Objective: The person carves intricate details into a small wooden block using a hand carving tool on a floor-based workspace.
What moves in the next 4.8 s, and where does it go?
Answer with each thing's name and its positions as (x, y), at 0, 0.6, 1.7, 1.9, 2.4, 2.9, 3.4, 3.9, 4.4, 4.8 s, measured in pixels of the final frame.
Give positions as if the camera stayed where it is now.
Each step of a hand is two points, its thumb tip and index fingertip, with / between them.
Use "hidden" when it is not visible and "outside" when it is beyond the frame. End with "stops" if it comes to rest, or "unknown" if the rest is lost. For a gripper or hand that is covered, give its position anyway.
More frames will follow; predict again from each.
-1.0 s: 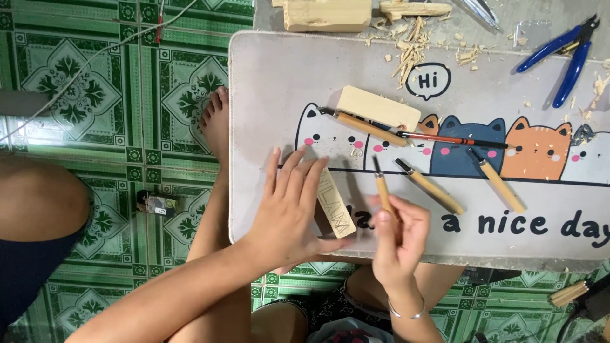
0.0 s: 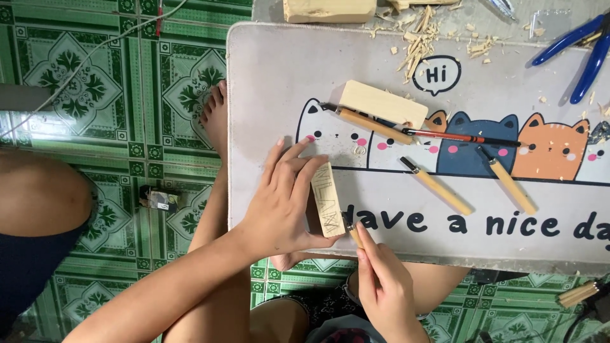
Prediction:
wooden-handled carving tool: (361, 246) (357, 241) (356, 227) (361, 241) (357, 235) (352, 215) (362, 237) (354, 224) (355, 212) (353, 205)
left hand: (348, 241)/(326, 157) (347, 244)/(324, 157) (351, 247)/(328, 164) (355, 250)/(326, 162) (352, 245)/(326, 162) (352, 254)/(328, 164) (354, 250)/(332, 164) (351, 243)/(329, 161) (352, 234)/(329, 162) (351, 235)/(327, 158)
right hand: (362, 255)/(360, 228) (356, 251)/(357, 222) (357, 239)/(358, 207) (361, 250)/(361, 221) (358, 246)/(358, 218) (349, 228)/(356, 197) (363, 248)/(363, 220) (354, 237)/(356, 208) (359, 227)/(356, 195) (357, 218)/(355, 188)

